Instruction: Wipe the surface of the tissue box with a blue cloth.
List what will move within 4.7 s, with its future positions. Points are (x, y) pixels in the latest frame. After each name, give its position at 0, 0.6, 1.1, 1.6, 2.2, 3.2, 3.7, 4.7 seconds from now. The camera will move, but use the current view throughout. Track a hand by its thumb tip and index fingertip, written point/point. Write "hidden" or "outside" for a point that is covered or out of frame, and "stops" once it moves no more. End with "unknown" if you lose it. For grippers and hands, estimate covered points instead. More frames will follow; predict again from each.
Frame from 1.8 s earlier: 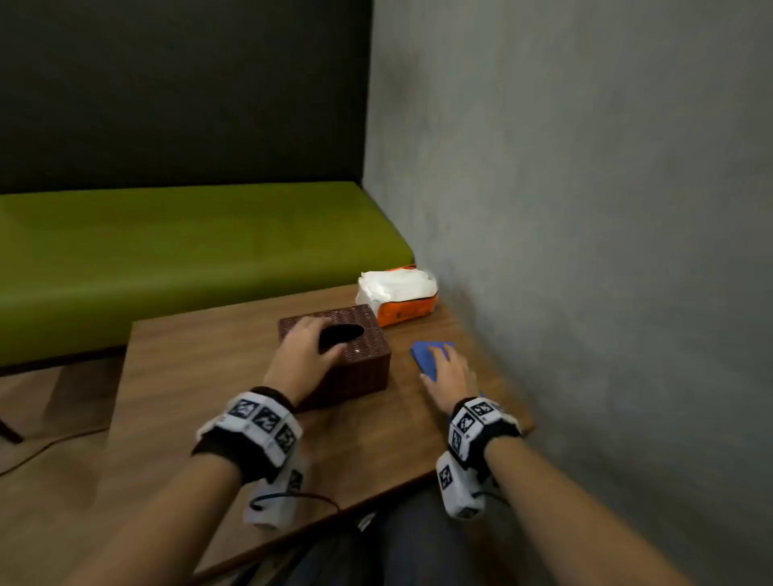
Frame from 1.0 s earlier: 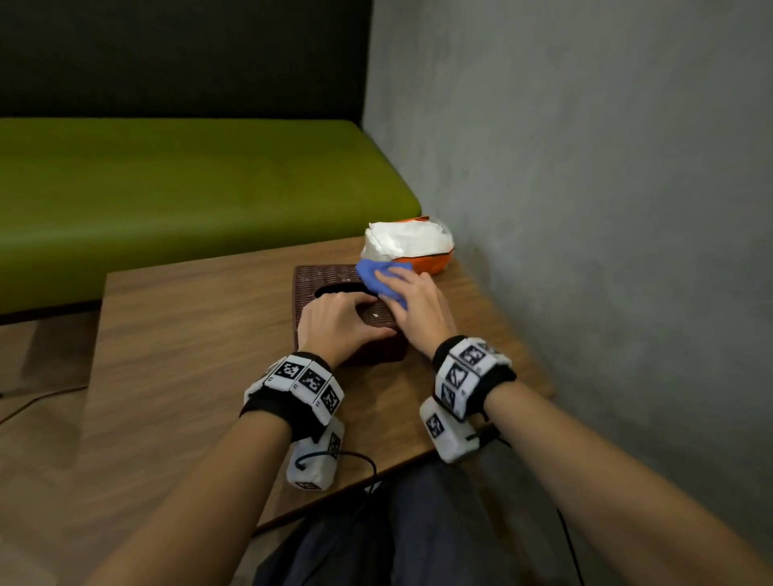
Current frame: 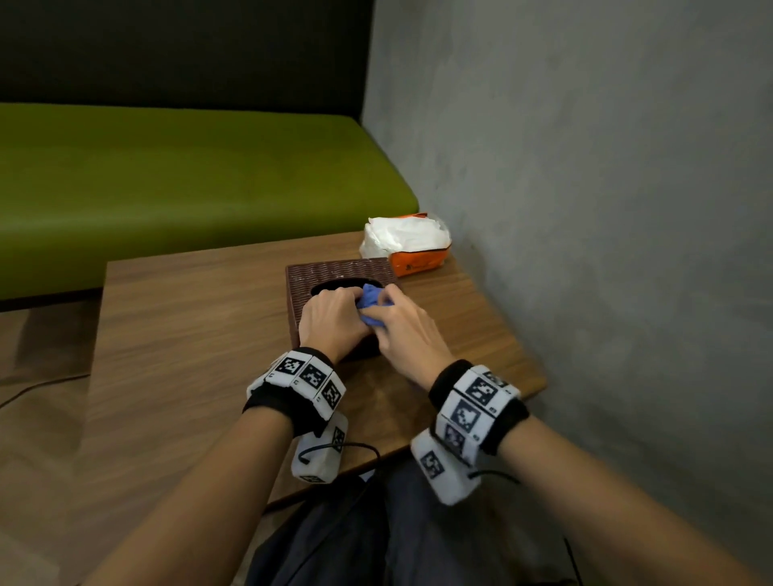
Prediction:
brown woven tissue box: (342, 301) (341, 301) (361, 316) (362, 309) (366, 310) (370, 307) (376, 326) (383, 323)
blue cloth: (371, 303) (371, 303) (412, 292) (404, 302) (397, 299) (381, 308) (415, 295) (426, 298)
left hand: (379, 315)/(369, 310) (376, 315)/(366, 310) (364, 348)/(372, 303) (394, 344)/(392, 311) (384, 348)/(388, 315) (396, 339)/(388, 303) (382, 352)/(384, 310) (383, 347)/(385, 307)
right hand: (376, 325)/(361, 313) (376, 324)/(359, 311) (424, 303)/(406, 286) (424, 329)/(398, 298) (417, 323)/(393, 295) (397, 333)/(374, 297) (439, 325)/(416, 293) (447, 326)/(426, 297)

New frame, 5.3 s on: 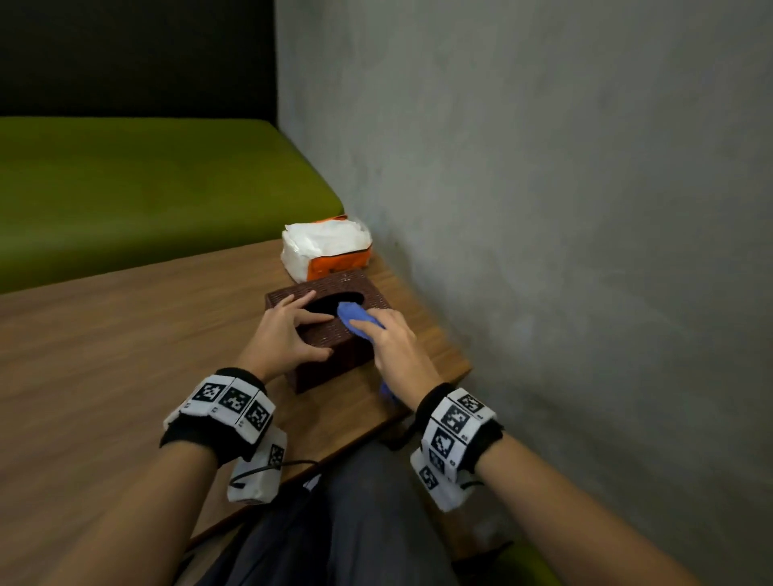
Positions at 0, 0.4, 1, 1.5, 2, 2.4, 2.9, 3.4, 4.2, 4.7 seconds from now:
brown woven tissue box: (331, 327) (336, 327) (341, 322) (326, 320) (329, 320) (336, 322) (353, 335) (356, 335) (346, 322) (353, 324)
blue cloth: (355, 318) (380, 302) (352, 324) (384, 303) (366, 306) (370, 315) (388, 325) (382, 306) (386, 300) (394, 305)
left hand: (329, 352)/(332, 311) (334, 352)/(338, 313) (331, 351)/(337, 312) (383, 352)/(357, 317) (375, 352)/(372, 333) (370, 356)/(371, 333) (377, 369)/(375, 336) (371, 370)/(374, 337) (374, 344)/(364, 303) (372, 349)/(369, 306)
right hand: (383, 344)/(356, 316) (400, 334)/(379, 307) (379, 359)/(352, 330) (405, 320)/(383, 298) (389, 338)/(367, 313) (394, 343)/(371, 315) (417, 350)/(389, 326) (404, 330)/(380, 310) (406, 327)/(384, 303) (417, 332)/(393, 312)

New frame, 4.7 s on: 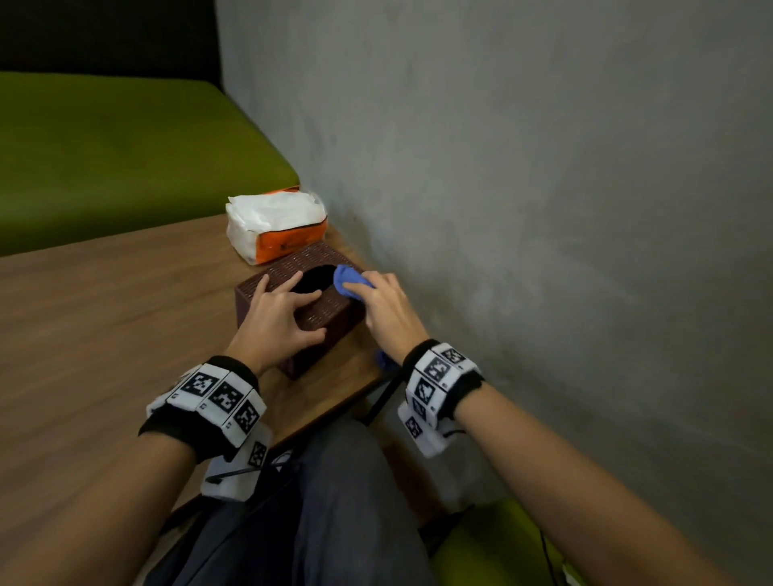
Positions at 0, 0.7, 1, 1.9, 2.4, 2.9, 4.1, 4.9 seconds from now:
brown woven tissue box: (304, 302) (318, 296) (296, 293) (307, 306) (322, 303) (315, 311) (319, 307) (310, 308)
blue cloth: (349, 280) (343, 305) (360, 288) (365, 299) (377, 276) (308, 232) (302, 251) (305, 260)
left hand: (326, 327)/(322, 282) (306, 323)/(321, 278) (370, 320)/(328, 297) (352, 337)/(341, 306) (323, 252)/(330, 263) (342, 287)/(271, 198) (329, 287)/(286, 218) (333, 293)/(279, 221)
right hand: (374, 308)/(348, 287) (368, 320)/(341, 301) (382, 317)/(357, 293) (390, 325)/(363, 303) (376, 255)/(360, 236) (310, 250)/(294, 238) (318, 278)/(292, 262) (330, 284)/(297, 264)

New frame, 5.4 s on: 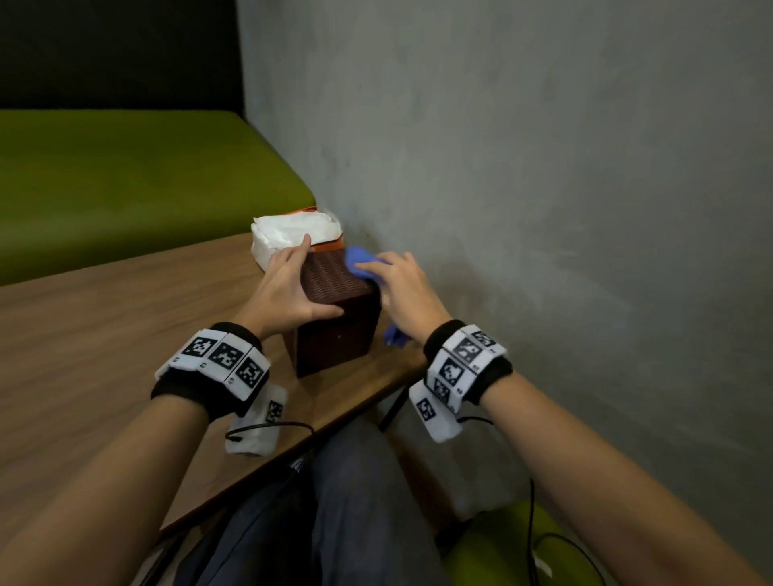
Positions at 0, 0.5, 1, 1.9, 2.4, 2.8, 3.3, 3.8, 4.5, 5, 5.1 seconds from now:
blue cloth: (361, 262) (397, 296) (343, 279) (368, 273) (358, 266) (371, 271) (336, 273) (379, 306) (343, 251) (316, 265) (353, 249)
left hand: (343, 311)/(303, 234) (356, 298)/(321, 219) (329, 343)/(286, 266) (341, 332)/(302, 273) (345, 333)/(301, 275) (340, 335)/(304, 273) (337, 334)/(297, 276) (357, 329)/(328, 247) (339, 320)/(291, 266) (333, 302)/(303, 254) (344, 306)/(310, 250)
right hand: (387, 283)/(359, 266) (400, 278)/(382, 259) (359, 298)/(340, 276) (385, 291)/(361, 273) (376, 285)/(355, 266) (390, 290)/(368, 275) (351, 293)/(329, 275) (382, 289)/(362, 273) (362, 269)/(336, 250) (342, 284)/(314, 266) (371, 268)/(347, 252)

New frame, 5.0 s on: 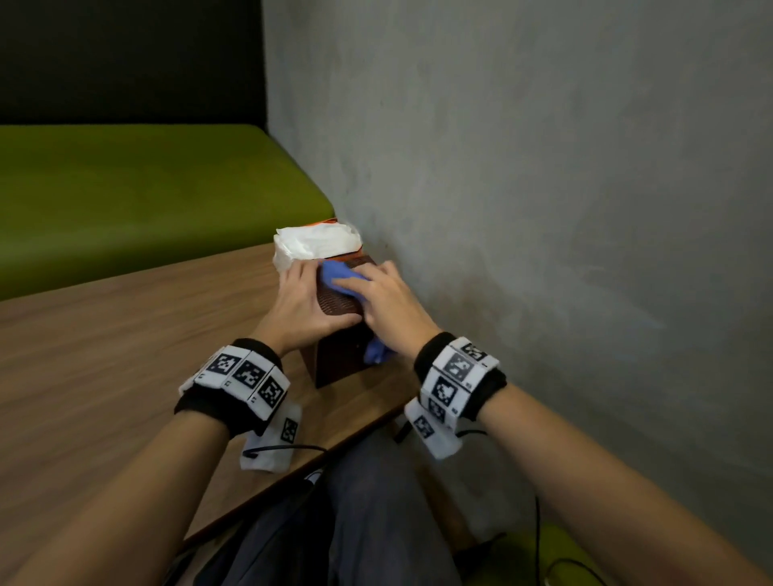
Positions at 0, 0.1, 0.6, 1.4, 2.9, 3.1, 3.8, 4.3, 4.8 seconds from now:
brown woven tissue box: (342, 324) (353, 322) (349, 329) (354, 319) (343, 326) (342, 327) (329, 339) (323, 345) (355, 326)
blue cloth: (339, 278) (376, 262) (339, 261) (398, 277) (357, 279) (358, 294) (385, 336) (349, 303) (371, 332)
left hand: (357, 315)/(326, 267) (368, 320)/(334, 263) (368, 314)/(335, 266) (365, 316)/(334, 262) (342, 349)/(309, 285) (342, 353)/(310, 287) (305, 289)/(308, 301) (336, 383)/(303, 292) (351, 366)/(303, 284)
right hand: (365, 297)/(337, 278) (393, 281)/(369, 264) (356, 277)/(333, 263) (414, 292)/(393, 273) (377, 301)/(353, 283) (386, 314)/(358, 296) (386, 288)/(371, 274) (353, 296)/(339, 273) (327, 315)/(309, 291)

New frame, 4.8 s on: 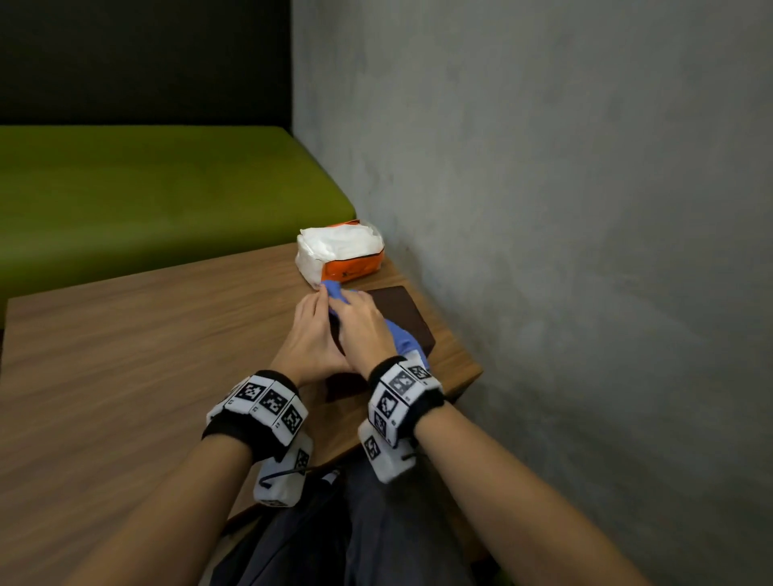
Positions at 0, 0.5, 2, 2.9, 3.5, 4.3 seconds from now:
brown woven tissue box: (377, 329) (373, 327) (363, 318) (356, 321) (351, 317) (329, 322)
blue cloth: (393, 335) (339, 305) (323, 325) (383, 307) (383, 314) (377, 318)
left hand: (372, 369)/(327, 285) (370, 363)/(320, 282) (353, 353)/(303, 284) (359, 353)/(305, 285) (358, 340)/(334, 269) (370, 356)/(340, 284)
right hand: (349, 316)/(332, 292) (342, 322)/(327, 298) (346, 347)/(318, 329) (412, 333)/(383, 307) (412, 338)/(382, 314) (402, 345)/(373, 319)

